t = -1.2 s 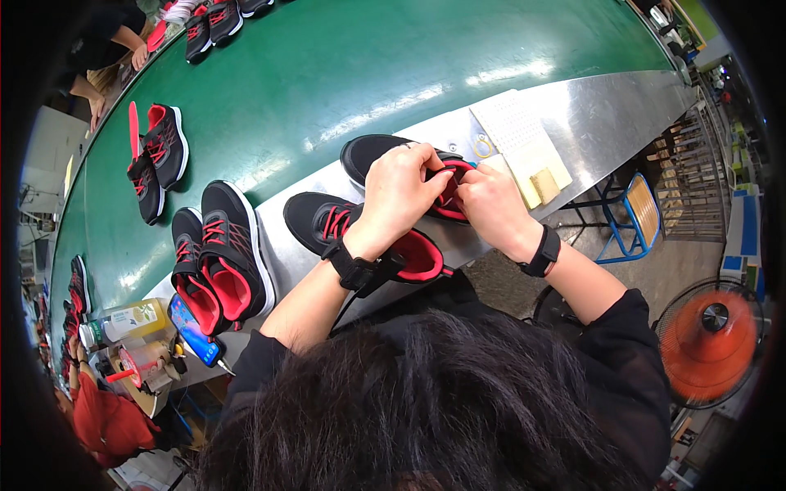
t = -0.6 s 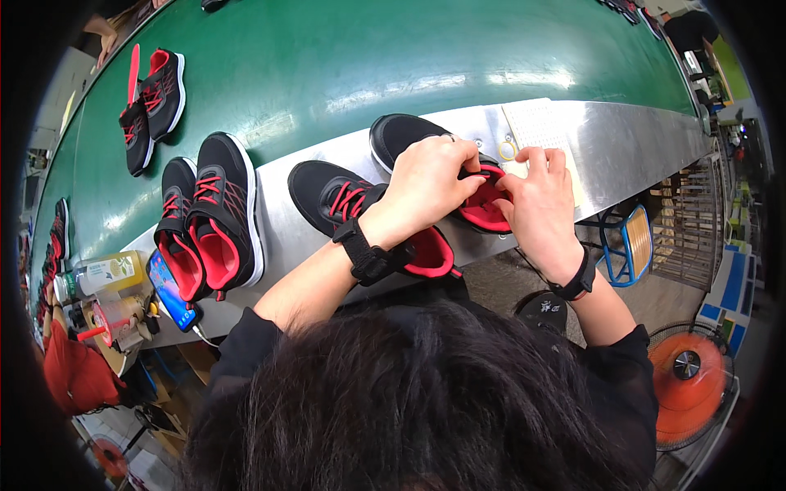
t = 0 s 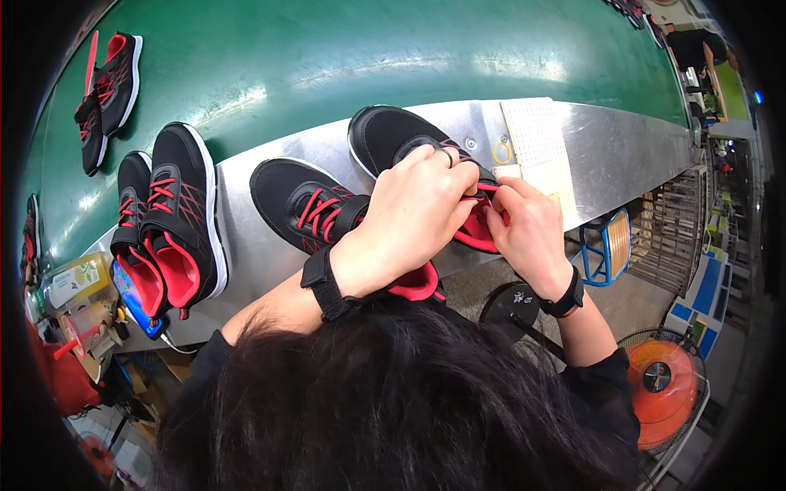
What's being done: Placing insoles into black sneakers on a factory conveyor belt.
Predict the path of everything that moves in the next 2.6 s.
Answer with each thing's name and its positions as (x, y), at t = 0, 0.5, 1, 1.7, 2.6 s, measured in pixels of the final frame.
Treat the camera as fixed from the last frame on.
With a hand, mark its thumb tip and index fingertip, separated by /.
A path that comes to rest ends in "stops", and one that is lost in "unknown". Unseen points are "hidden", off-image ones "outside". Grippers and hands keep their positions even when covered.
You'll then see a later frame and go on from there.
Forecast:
black sneaker with red laces and lining: (426, 174) (429, 172) (435, 177) (436, 175) (446, 183)
left hand: (465, 199)/(461, 188) (470, 259)/(481, 232) (466, 268)/(472, 231) (462, 257)/(465, 247) (431, 140)/(422, 144)
right hand: (492, 208)/(501, 203) (497, 210)/(510, 201) (502, 212)/(503, 190) (503, 202)/(500, 188) (473, 194)/(490, 185)

